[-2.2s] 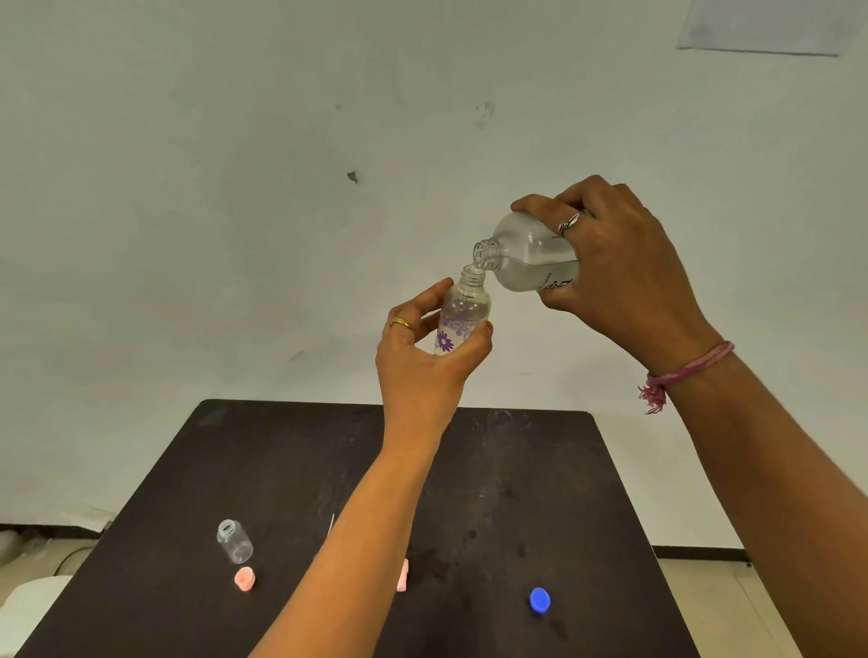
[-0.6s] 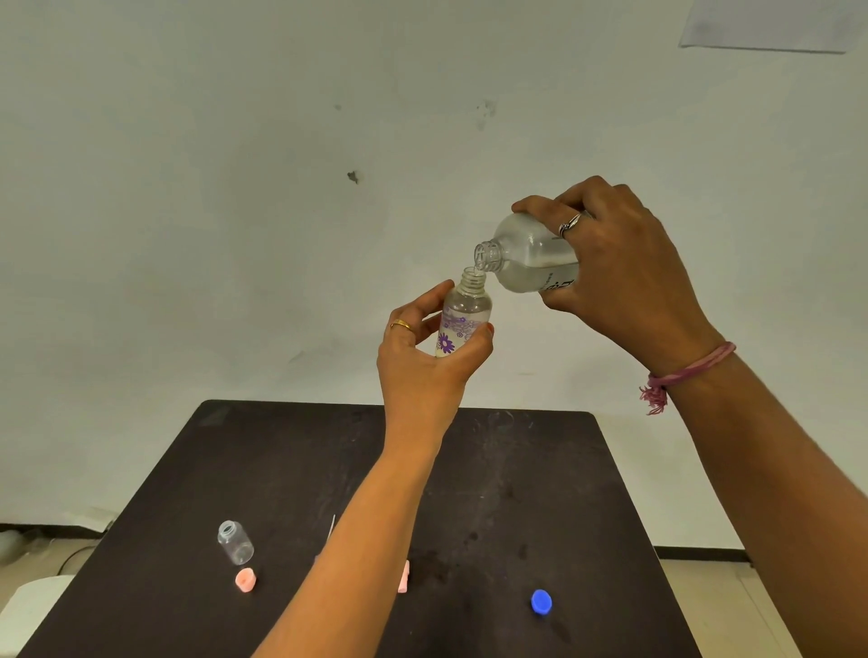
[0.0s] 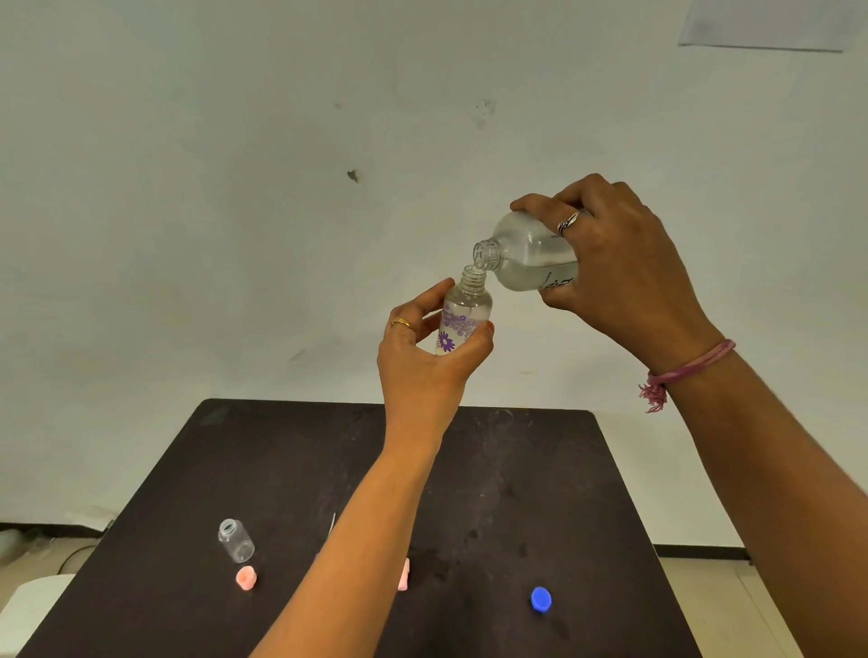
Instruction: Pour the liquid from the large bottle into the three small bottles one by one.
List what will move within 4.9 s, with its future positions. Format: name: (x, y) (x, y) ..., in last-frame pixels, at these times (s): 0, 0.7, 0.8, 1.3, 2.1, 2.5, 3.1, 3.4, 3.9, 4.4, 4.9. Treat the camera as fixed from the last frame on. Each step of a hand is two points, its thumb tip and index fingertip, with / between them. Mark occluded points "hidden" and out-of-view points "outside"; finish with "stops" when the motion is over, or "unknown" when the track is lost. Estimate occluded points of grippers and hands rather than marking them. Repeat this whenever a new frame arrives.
large clear bottle with blue label: (537, 251) (536, 253) (536, 254) (536, 255) (530, 259) (517, 262) (459, 276) (416, 303) (364, 355) (341, 399) (365, 442)
small bottle with purple flower print: (464, 316) (463, 316) (464, 316) (464, 318) (457, 320) (442, 320) (378, 314) (322, 313) (266, 366) (241, 445) (275, 518)
left hand: (488, 320)/(448, 279) (488, 320)/(448, 279) (488, 320)/(448, 278) (488, 321)/(449, 279) (483, 322)/(441, 280) (467, 324)/(428, 282) (401, 320)/(366, 281) (348, 316)/(312, 279) (291, 370)/(263, 334) (268, 453)/(245, 419) (290, 530)/(276, 503)
right hand: (548, 281)/(527, 202) (547, 282)/(526, 204) (547, 284)/(526, 207) (547, 283)/(526, 208) (541, 287)/(520, 212) (529, 291)/(508, 213) (451, 318)/(453, 234) (397, 343)/(410, 266) (333, 372)/(369, 307) (310, 416)/(349, 360) (337, 454)/(374, 401)

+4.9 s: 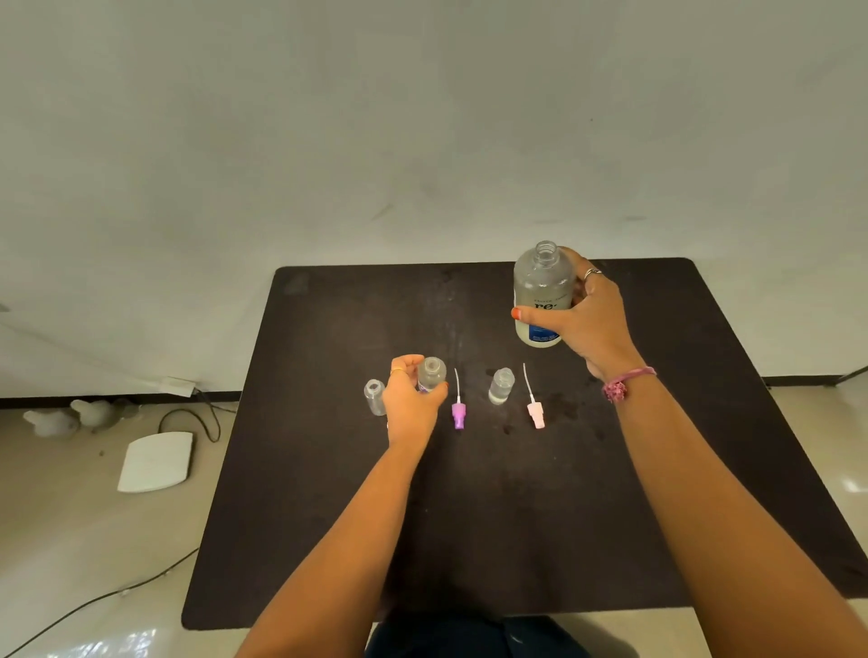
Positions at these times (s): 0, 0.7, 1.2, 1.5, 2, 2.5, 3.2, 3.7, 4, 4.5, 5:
large clear bottle with blue label: (542, 296) (545, 311) (547, 311) (549, 311) (567, 300) (653, 234) (858, 68) outside outside outside outside
small bottle with purple flower print: (431, 376) (430, 393) stops
small slim clear bottle: (376, 397) (376, 397) (376, 397) (377, 396) (367, 358) (467, 266) (728, 88) (806, 46) (829, 47) (833, 42) (823, 47)
left hand: (443, 385)/(424, 362) (442, 405)/(418, 379) (389, 406)/(359, 365) (385, 406)/(358, 381) (383, 364)/(359, 347) (484, 275)/(452, 248) (747, 106)/(716, 50) (839, 64)/(777, 7) (863, 61)/outside (866, 54)/outside (861, 56)/(792, 3)
right hand: (515, 310)/(545, 251) (519, 324)/(550, 274) (520, 322)/(552, 274) (523, 322)/(554, 273) (539, 311)/(573, 258) (618, 244)/(658, 181) (798, 116)/outside outside outside outside outside

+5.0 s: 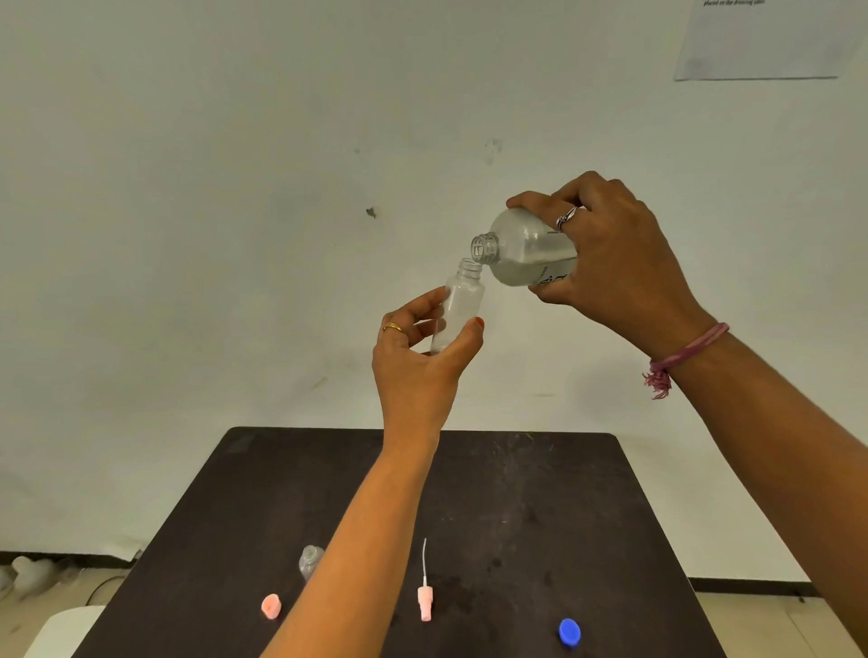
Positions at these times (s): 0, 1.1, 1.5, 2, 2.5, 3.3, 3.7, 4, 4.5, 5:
large clear bottle with blue label: (536, 247) (529, 246) (527, 247) (526, 248) (525, 249) (523, 250) (523, 248) (521, 248) stops
right hand: (539, 281)/(522, 199) (535, 277)/(514, 201) (536, 276)/(512, 202) (534, 277)/(513, 201) (532, 278)/(511, 206) (532, 276)/(509, 205) (533, 276)/(510, 204) (529, 276)/(508, 205) stops

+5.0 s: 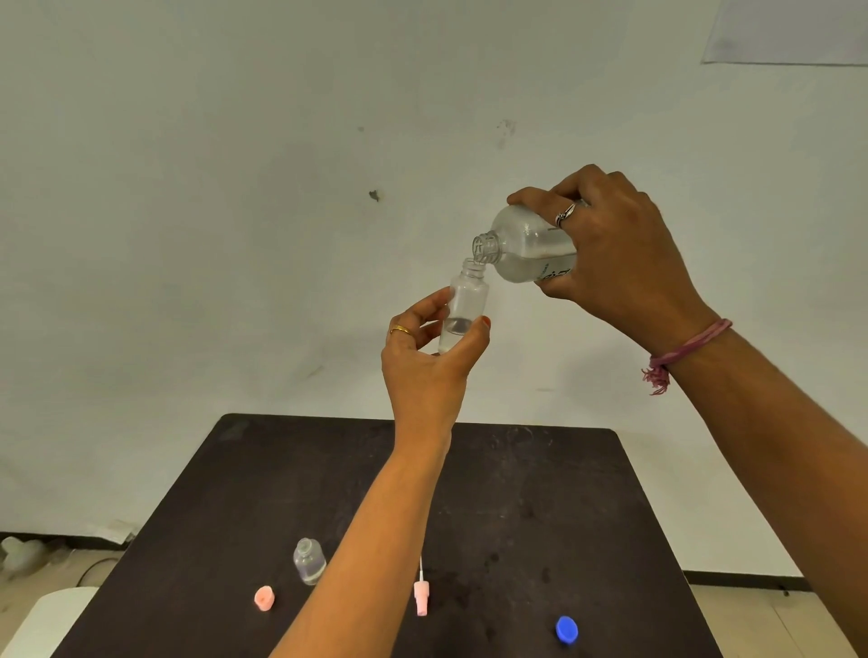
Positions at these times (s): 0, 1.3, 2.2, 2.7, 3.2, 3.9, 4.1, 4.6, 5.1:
large clear bottle with blue label: (537, 244) (532, 243) (515, 254) (502, 237) (481, 229) (471, 225) stops
small slim clear bottle: (465, 308) (458, 310) (439, 297) (418, 297) (401, 294) (388, 293) stops
left hand: (483, 315)/(443, 287) (476, 316)/(436, 286) (459, 302)/(419, 276) (437, 302)/(400, 273) (419, 298)/(382, 269) (408, 297)/(370, 268) stops
right hand: (545, 273)/(524, 196) (541, 273)/(520, 196) (504, 297)/(504, 209) (496, 277)/(488, 192) (487, 263)/(468, 178) (482, 256)/(455, 173) stops

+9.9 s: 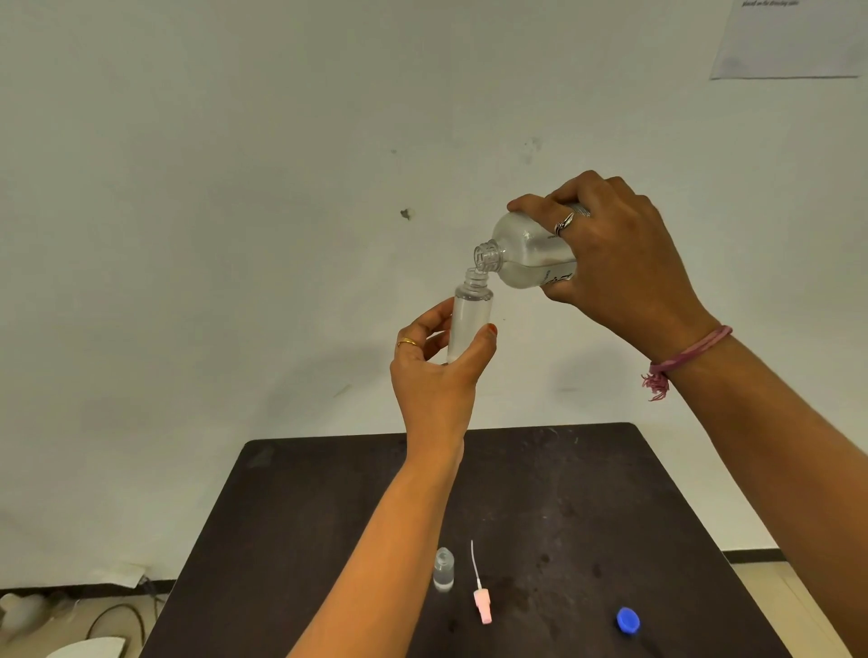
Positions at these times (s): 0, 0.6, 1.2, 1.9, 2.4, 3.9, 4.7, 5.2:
large clear bottle with blue label: (537, 250) (535, 252) (530, 252) (512, 258) (485, 269) (380, 436) (399, 487) (417, 502)
small slim clear bottle: (471, 317) (468, 319) (462, 321) (445, 323) (411, 320) (288, 504) (311, 564) (313, 579)
left hand: (492, 320)/(449, 295) (488, 322)/(444, 296) (482, 322)/(441, 297) (465, 326)/(424, 300) (431, 324)/(390, 300) (299, 513)/(275, 492) (318, 575)/(302, 557) (320, 591)/(303, 573)
right hand: (553, 274)/(526, 203) (545, 279)/(524, 205) (543, 278)/(519, 205) (527, 282)/(502, 211) (483, 307)/(480, 228) (350, 452)/(386, 398) (375, 500)/(405, 453) (393, 516)/(423, 467)

